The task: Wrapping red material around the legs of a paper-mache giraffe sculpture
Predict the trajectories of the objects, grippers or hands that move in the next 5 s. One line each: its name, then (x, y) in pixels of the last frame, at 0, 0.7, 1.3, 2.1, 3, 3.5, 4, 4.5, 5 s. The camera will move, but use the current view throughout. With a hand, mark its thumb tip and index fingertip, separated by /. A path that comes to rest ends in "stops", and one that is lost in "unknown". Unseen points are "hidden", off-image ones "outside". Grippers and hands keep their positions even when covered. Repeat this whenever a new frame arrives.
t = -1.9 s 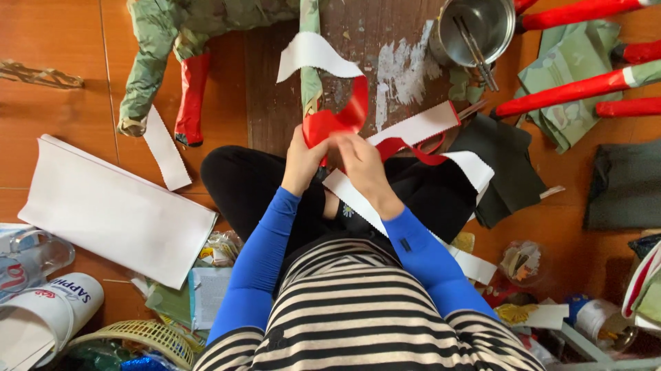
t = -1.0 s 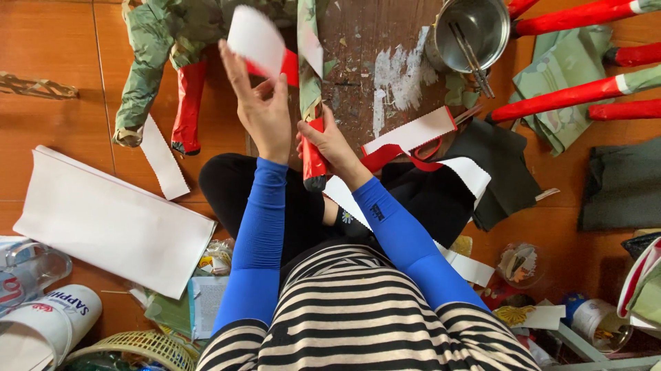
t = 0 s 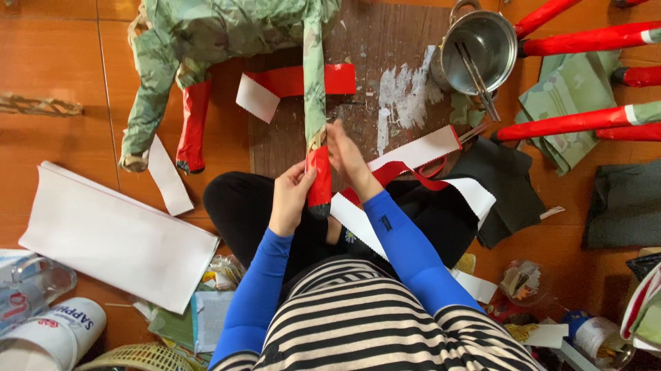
green paper-mache giraffe sculpture: (227, 33) (250, 25) (249, 31) (236, 54) (237, 49) (236, 53) (244, 48) (252, 50) (254, 55)
red paper strip with white back: (294, 82) (437, 81) (434, 96) (336, 156) (348, 125) (351, 129) (362, 139) (317, 143) (319, 71)
left hand: (313, 168)/(313, 161) (314, 172)/(313, 161) (327, 170)/(325, 161) (312, 144)/(318, 153) (314, 147)/(318, 153) (317, 152)/(317, 134) (342, 149)/(315, 126) (352, 156)/(310, 122) (345, 87)/(338, 55)
right hand: (333, 123)/(326, 116) (467, 62)/(474, 44) (463, 56)/(457, 54) (325, 167)/(317, 148) (349, 135)/(352, 129) (363, 133)/(362, 141) (349, 144)/(344, 142) (326, 130)/(324, 130) (321, 155)/(337, 122)

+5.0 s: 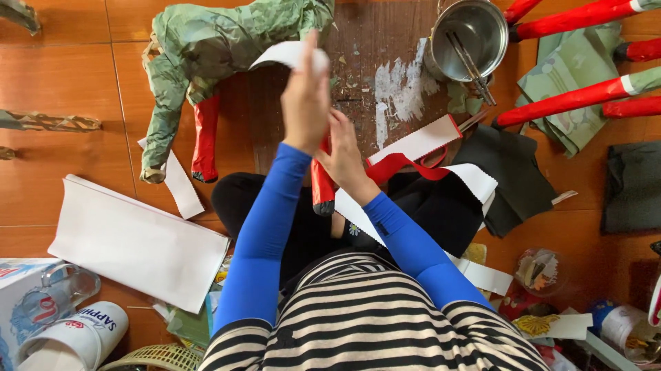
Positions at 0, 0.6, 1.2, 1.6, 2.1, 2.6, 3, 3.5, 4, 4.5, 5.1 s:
green paper-mache giraffe sculpture: (236, 49) (234, 43) (232, 39) (234, 35) (236, 41) (229, 51) (224, 52) (224, 45) (230, 52) (228, 47) (223, 50)
red paper strip with white back: (294, 57) (341, 104) (290, 108) (303, 75) (311, 88) (300, 81) (301, 85) (301, 81) (321, 100) (322, 100) (311, 111)
glue stick applicator: (471, 68) (471, 68) (471, 68) (471, 68) (456, 63) (362, 89) (330, 112) (453, 51) (472, 73) stops
left hand: (325, 73)/(311, 39) (334, 122)/(312, 109) (337, 133)/(288, 96) (306, 88)/(262, 51) (310, 81)/(312, 63) (300, 98)/(295, 59) (303, 103)/(292, 60) (303, 104)/(290, 52) (308, 72)/(300, 48) (326, 106)/(295, 85) (331, 129)/(291, 97)
right hand: (310, 143)/(323, 109) (338, 116)/(339, 132) (297, 106)/(301, 94) (351, 79)/(349, 70) (455, 89)/(457, 75) (387, 140)/(380, 113) (354, 145)/(342, 121) (451, 89)/(450, 78) (327, 114)/(326, 119) (330, 104)/(333, 114) (306, 88)/(311, 90)

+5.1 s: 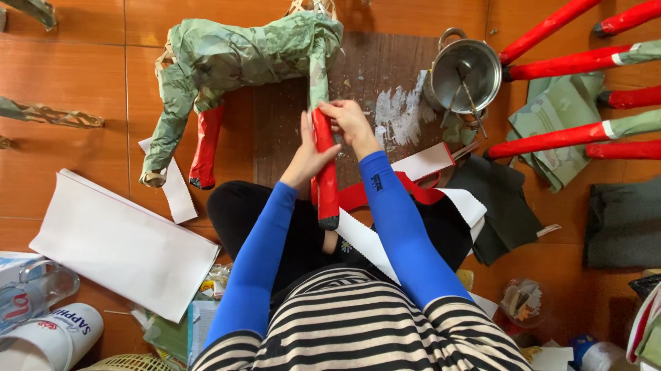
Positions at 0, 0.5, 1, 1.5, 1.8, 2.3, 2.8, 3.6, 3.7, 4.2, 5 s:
green paper-mache giraffe sculpture: (246, 60) (245, 60) (254, 63) (308, 62) (340, 66) (345, 99) stops
rectangular black paper piece: (498, 198) (498, 198) (498, 198) (498, 198) (498, 198) (513, 193) (382, 176) (351, 197) (350, 196) (353, 187) (343, 176)
irregular black paper piece: hidden hidden hidden hidden hidden (519, 202) (386, 173) (374, 179) (423, 181) (532, 231) (532, 231)
left hand: (341, 142)/(304, 109) (304, 107)/(320, 112) (329, 103)/(286, 74) (174, 134)/(181, 130) (271, 151)/(272, 140) (299, 188)/(302, 184) (362, 205)/(358, 182) (329, 190)/(336, 195) (328, 191)/(335, 194) (330, 195)/(336, 192) (318, 169)/(332, 168)
right hand: (319, 102)/(322, 105) (340, 131)/(320, 128) (331, 175)/(340, 155) (396, 153)/(394, 126) (494, 162)/(508, 152) (517, 206)/(540, 212) (365, 217)/(373, 218) (405, 190)/(402, 190) (453, 194)/(455, 181) (550, 237)/(583, 242) (367, 161)/(370, 148)

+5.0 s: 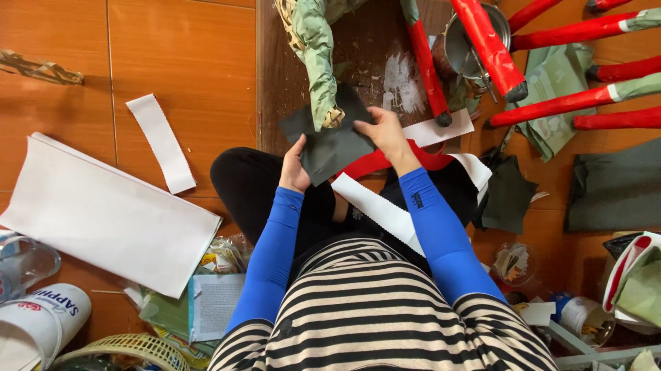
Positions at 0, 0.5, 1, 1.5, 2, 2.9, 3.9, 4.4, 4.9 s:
green paper-mache giraffe sculpture: (336, 19) (350, 11) (355, 5) (352, 13) (343, 23) (338, 26) (333, 23) stops
rectangular black paper piece: (328, 139) (335, 117) (322, 118) (339, 127) (351, 129) (340, 123) (336, 130) (325, 116) (326, 120)
left hand: (301, 132)/(316, 132) (290, 125)/(322, 124) (330, 125)/(319, 115) (330, 107)/(319, 86) (330, 113)/(321, 94) (339, 114)/(317, 92) (334, 115)/(333, 96) (333, 112)/(333, 102) (315, 95)/(329, 99)
right hand: (354, 124)/(358, 110) (329, 133)/(336, 131) (337, 113)/(344, 111) (338, 118)/(339, 104) (365, 150)/(377, 118) (333, 130)/(341, 116) (303, 81)/(329, 37) (316, 142)/(319, 105) (314, 126)/(334, 70)

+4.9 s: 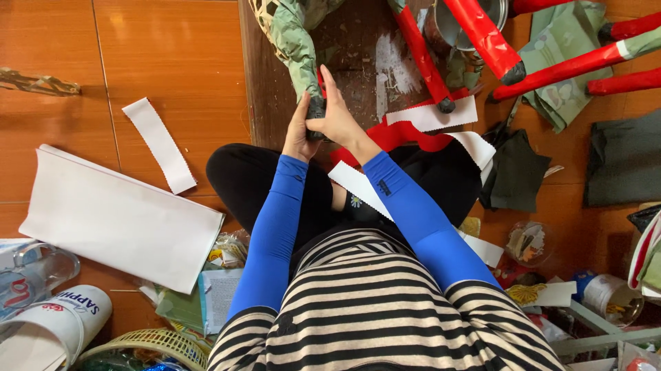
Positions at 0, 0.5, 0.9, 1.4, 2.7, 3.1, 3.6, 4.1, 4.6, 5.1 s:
green paper-mache giraffe sculpture: (310, 15) (307, 30) (311, 9) outside outside outside outside (323, 10) stops
long red paper strip with white back: (367, 193) (396, 206) (402, 175) (529, 98) (366, 126) (364, 124) (359, 133) (372, 126) (384, 137) (393, 134)
rectangular black paper piece: (316, 113) (314, 116) (308, 113) (321, 120) (335, 135) (335, 135) (335, 135) (340, 134) (340, 136) (344, 132)
left hand: (303, 88)/(318, 92) (277, 83)/(314, 97) (261, 90)/(308, 94) (282, 94)/(325, 99) (306, 114)/(308, 120) (309, 113)/(310, 118) (318, 121)/(307, 111) (338, 123)/(324, 106) (338, 117)/(333, 111) (303, 110)/(330, 102)
right hand: (306, 121)/(320, 61) (354, 173)/(368, 166) (384, 143)/(383, 137) (468, 15)/(473, 7) (345, 130)/(336, 120) (353, 108)/(361, 106) (345, 107)/(357, 133) (349, 106)/(362, 129) (349, 120)/(344, 122) (309, 111)/(329, 81)

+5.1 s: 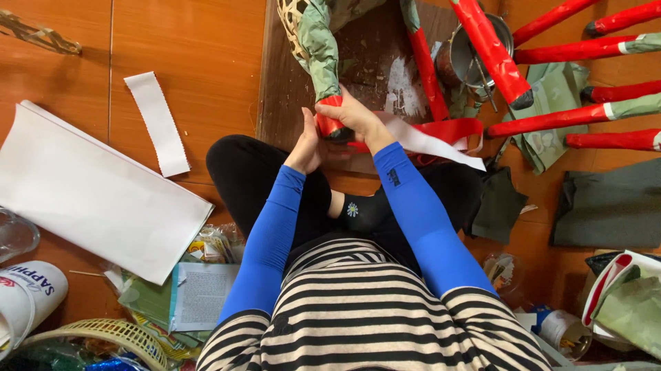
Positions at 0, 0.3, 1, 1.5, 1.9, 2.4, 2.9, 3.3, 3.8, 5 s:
green paper-mache giraffe sculpture: (343, 16) (338, 20) (340, 23) (343, 22) (331, 16) (342, 21) (343, 27) (337, 29) (330, 24) (329, 22)
long red paper strip with white back: (405, 134) (383, 122) (370, 120) (260, 106) (395, 41) (358, 101) (361, 112) (329, 113) (260, 100) (354, 97)
rectangular black paper piece: (340, 135) (336, 144) (334, 146) (334, 149) (335, 149) (337, 150) (337, 149) (338, 148) (333, 162) (337, 158)
left hand: (303, 106)/(328, 105) (306, 132)/(305, 117) (303, 140)/(331, 143) (238, 89)/(237, 92) (374, 104)/(363, 66) (331, 121)/(329, 119) (334, 116)/(333, 112) (307, 101)/(328, 113) (256, 92)/(217, 76) (338, 121)/(320, 106)
right hand: (309, 108)/(331, 85) (316, 116)/(324, 114) (318, 115)/(323, 108) (319, 118)/(335, 100) (338, 107)/(345, 117) (358, 103)/(360, 105) (316, 124)/(335, 92) (306, 111)/(319, 91) (306, 129)/(327, 87) (347, 107)/(354, 101)

